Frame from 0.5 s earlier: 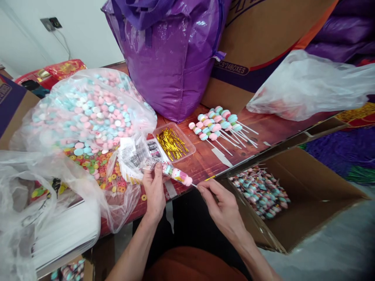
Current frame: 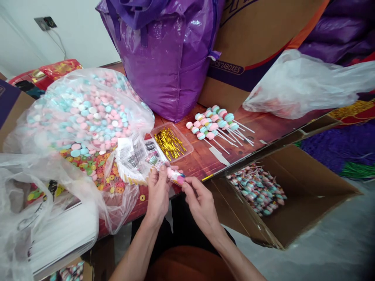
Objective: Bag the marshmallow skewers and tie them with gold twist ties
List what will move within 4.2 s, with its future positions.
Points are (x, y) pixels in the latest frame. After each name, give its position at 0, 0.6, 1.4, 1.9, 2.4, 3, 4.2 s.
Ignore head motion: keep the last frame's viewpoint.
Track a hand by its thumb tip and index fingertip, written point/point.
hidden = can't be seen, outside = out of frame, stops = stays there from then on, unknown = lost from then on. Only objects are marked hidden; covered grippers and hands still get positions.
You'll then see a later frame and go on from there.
marshmallow skewer: (170, 173) (153, 168) (145, 159) (171, 158) (169, 156) (156, 153) (177, 163)
clear printed candy bag: (166, 170) (151, 166) (145, 156) (172, 155) (170, 153) (156, 150) (178, 160)
gold twist tie: hidden hidden hidden (165, 175) (152, 172) (152, 170) (169, 181)
left hand: (165, 165)/(170, 166) (162, 174)/(168, 172) (146, 170)/(148, 175) (165, 170)/(166, 171) (158, 170)/(163, 179) (153, 168)/(157, 176) (170, 180)/(172, 177)
right hand: (185, 184)/(182, 190) (172, 185)/(169, 191) (178, 147)/(174, 149) (170, 175)/(172, 182) (170, 176)/(172, 182) (161, 170)/(159, 171) (172, 178)/(171, 182)

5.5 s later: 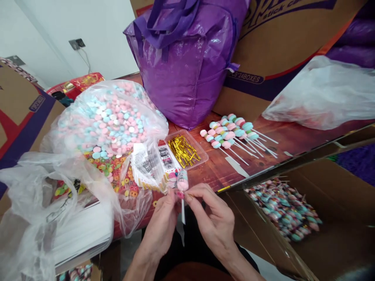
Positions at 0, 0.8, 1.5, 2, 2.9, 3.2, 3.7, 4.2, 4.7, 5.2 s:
marshmallow skewer: hidden (213, 138) (213, 138) (213, 138) (212, 142) (214, 154) (206, 181) (191, 182) (178, 173) (169, 170)
clear printed candy bag: hidden (168, 163) (177, 178) (183, 181) (170, 173) (169, 175) (172, 171) (179, 174) (175, 171) (167, 168)
left hand: (174, 189)/(188, 198) (168, 170)/(171, 171) (176, 180)/(178, 177) (181, 177)/(180, 185) (169, 167)/(166, 173) (164, 164)/(163, 171) (170, 166)/(166, 169) (180, 169)/(178, 170) (182, 174)/(180, 173) (181, 182)/(184, 177)
right hand: (189, 196)/(185, 202) (268, 202)/(251, 195) (186, 183)/(185, 189) (201, 180)/(206, 198) (223, 152)/(220, 153) (232, 173)/(228, 174) (235, 197)/(228, 196) (210, 195)/(206, 201) (203, 195)/(203, 208) (185, 185)/(182, 191)

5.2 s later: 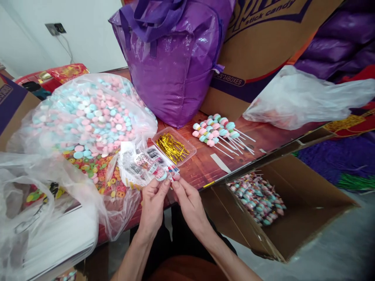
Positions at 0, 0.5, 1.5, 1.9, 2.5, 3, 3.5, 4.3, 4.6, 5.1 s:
marshmallow skewer: (157, 169) (147, 161) (173, 163) (181, 166) (188, 171) (179, 166) (162, 222) (192, 182) (274, 179) hidden
clear printed candy bag: (156, 166) (147, 159) (174, 159) (182, 164) (188, 168) (179, 163) (158, 225) (189, 179) (272, 176) hidden
gold twist tie: hidden hidden (168, 180) (174, 182) (180, 188) (177, 183) (177, 195) (194, 204) (259, 195) hidden
left hand: (169, 180)/(172, 174) (155, 176)/(157, 186) (173, 182)/(167, 179) (176, 178)/(174, 182) (181, 185)/(182, 186) (182, 184)/(177, 185) (156, 182)/(173, 195) (195, 199)/(196, 202) (167, 172)/(164, 164) (173, 177)/(170, 180)
right hand: (173, 183)/(170, 189) (180, 159)/(176, 163) (176, 180)/(178, 181) (179, 182)/(180, 188) (183, 186)/(185, 192) (187, 190)/(175, 186) (178, 194)/(179, 205) (196, 212)/(187, 216) (255, 197)/(243, 195) (193, 195)/(192, 185)

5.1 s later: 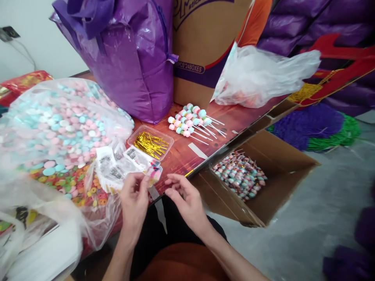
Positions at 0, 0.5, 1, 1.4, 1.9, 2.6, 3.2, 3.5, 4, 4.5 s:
marshmallow skewer: (179, 130) (179, 130) (179, 130) (179, 130) (176, 150) (174, 173) (170, 175) (166, 177) (162, 175) (152, 172)
clear printed candy bag: (144, 168) (166, 175) (166, 171) (152, 161) (141, 159) (142, 165) (141, 165) (145, 168) (154, 171) (149, 170)
left hand: (147, 176)/(146, 179) (166, 174)/(167, 174) (163, 167)/(158, 174) (146, 157)/(145, 168) (135, 156)/(136, 163) (140, 161)/(140, 162) (140, 161)/(141, 165) (141, 162)/(143, 165) (157, 168)/(160, 168) (153, 172)/(157, 170)
right hand: (166, 189)/(166, 179) (178, 175)/(180, 184) (185, 169)/(193, 186) (190, 134)/(187, 135) (192, 158)/(189, 160) (196, 179)/(191, 181) (190, 181)/(188, 185) (186, 184)/(184, 188) (174, 182)/(172, 190) (167, 188)/(171, 200)

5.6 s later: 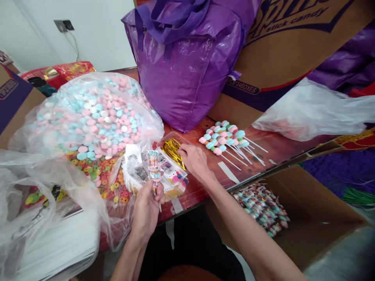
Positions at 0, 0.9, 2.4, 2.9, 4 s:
marshmallow skewer: (155, 168) (188, 174) (230, 206) (252, 203) (272, 232)
clear printed candy bag: (154, 165) (189, 170) (231, 202) (253, 200) (272, 230)
gold twist tie: hidden (184, 194) (229, 227) (253, 232) hidden
left hand: (155, 180)/(157, 185) (190, 195)/(184, 190) (235, 224)/(217, 216) (269, 237)/(243, 229) (270, 230)/(271, 245)
right hand: (180, 151)/(177, 155) (195, 185)/(198, 188) (229, 225)/(242, 231) (257, 229)/(244, 227) (290, 243)/(280, 242)

